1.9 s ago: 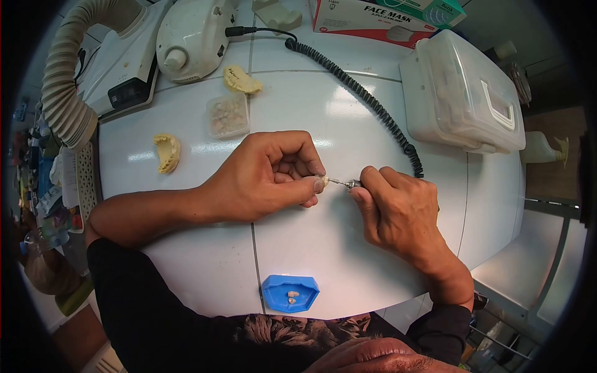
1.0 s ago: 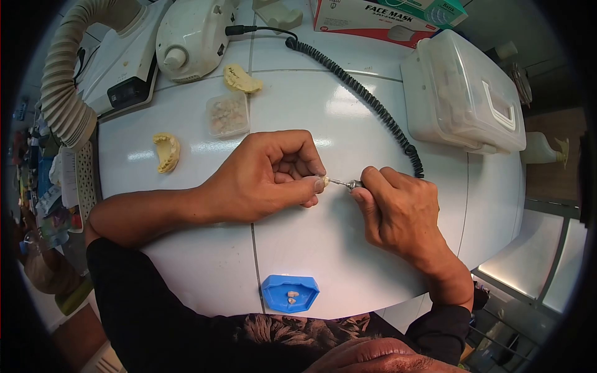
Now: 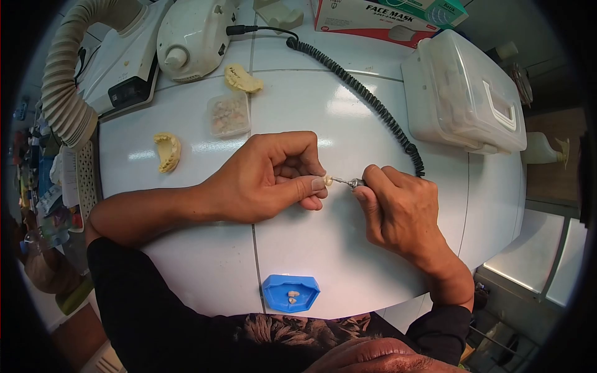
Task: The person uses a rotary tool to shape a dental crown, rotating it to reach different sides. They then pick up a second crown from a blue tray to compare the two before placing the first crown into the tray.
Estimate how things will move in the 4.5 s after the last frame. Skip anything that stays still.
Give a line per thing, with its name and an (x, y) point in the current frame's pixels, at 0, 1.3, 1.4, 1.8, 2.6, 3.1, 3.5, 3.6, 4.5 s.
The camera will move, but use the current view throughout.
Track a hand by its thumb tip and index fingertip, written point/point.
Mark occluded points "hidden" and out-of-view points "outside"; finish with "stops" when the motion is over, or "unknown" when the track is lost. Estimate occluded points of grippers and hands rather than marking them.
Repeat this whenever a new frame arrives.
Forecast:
small ivory dental crown: (327, 180) (328, 182) (329, 185) (326, 189) (324, 204) stops
rotary handpiece with coiled black cord: (357, 183) (353, 189) (353, 186) (349, 191) (346, 203) stops
left hand: (321, 184)/(317, 181) (319, 186)/(324, 179) (321, 186)/(324, 179) (324, 188)/(324, 186) (319, 203)/(320, 200) (323, 202)/(323, 198) (322, 203)/(323, 198) (323, 203)/(323, 199) (325, 198)/(325, 193)
right hand: (353, 188)/(372, 193) (352, 194)/(371, 194) (352, 194)/(371, 193) (349, 198)/(371, 195) (345, 209)/(373, 202) stops

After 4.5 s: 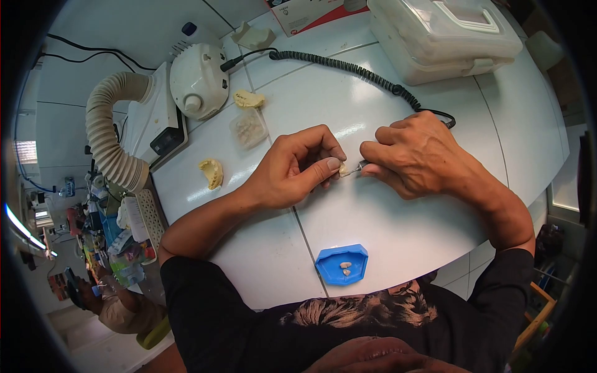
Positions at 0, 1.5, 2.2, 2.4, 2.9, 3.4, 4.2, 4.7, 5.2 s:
small ivory dental crown: (342, 169) (337, 155) (337, 157) (337, 157) (339, 158) (339, 160) (340, 159) (338, 158) (337, 153)
rotary handpiece with coiled black cord: (363, 165) (365, 148) stops
left hand: (338, 164)/(339, 161) (331, 159)/(326, 159) (330, 160)/(324, 160) (331, 159)/(324, 160) (334, 161)/(323, 162) (333, 164)/(324, 163) (331, 165)/(324, 163) (330, 164)/(324, 163) (330, 153)/(332, 149)
right hand: (364, 170)/(385, 157) (365, 154)/(384, 149) stops

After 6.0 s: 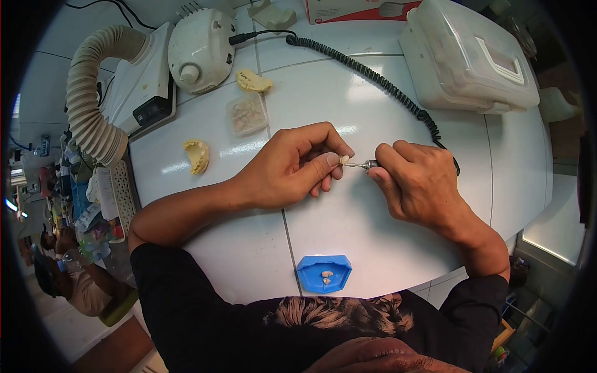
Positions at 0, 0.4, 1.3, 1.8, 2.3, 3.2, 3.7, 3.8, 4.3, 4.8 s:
left hand: (337, 161)/(349, 160) (338, 163)/(347, 163) (339, 164)/(352, 154) (338, 169)/(339, 162) (339, 172)/(339, 164) (342, 176)/(336, 166) (343, 177)/(336, 165) (343, 177)/(336, 166) (344, 177)/(335, 166) (339, 171)/(339, 163)
right hand: (368, 171)/(389, 168) (368, 169)/(390, 167) (375, 160)/(393, 164) (369, 164)/(390, 165) stops

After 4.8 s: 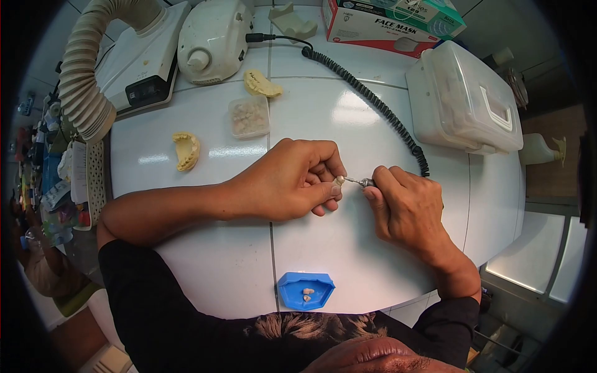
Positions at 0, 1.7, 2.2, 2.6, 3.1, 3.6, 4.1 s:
small ivory dental crown: (339, 181) (338, 181) (340, 179) (340, 171) (347, 166) (337, 159) (336, 163)
rotary handpiece with coiled black cord: (367, 183) (366, 186) (371, 180) (376, 176) (389, 172) (381, 146) (382, 160)
left hand: (337, 191)/(335, 183) (336, 191)/(334, 185) (335, 188)/(339, 180) (338, 179)/(344, 169) (347, 176)/(352, 162) (334, 168)/(341, 155) (331, 172)/(334, 156)
right hand: (365, 188)/(382, 191) (364, 191)/(380, 191) (370, 184)/(385, 188) (377, 181)/(390, 188) (389, 179)/(398, 182) (383, 149)/(389, 162) (383, 165)/(394, 175)

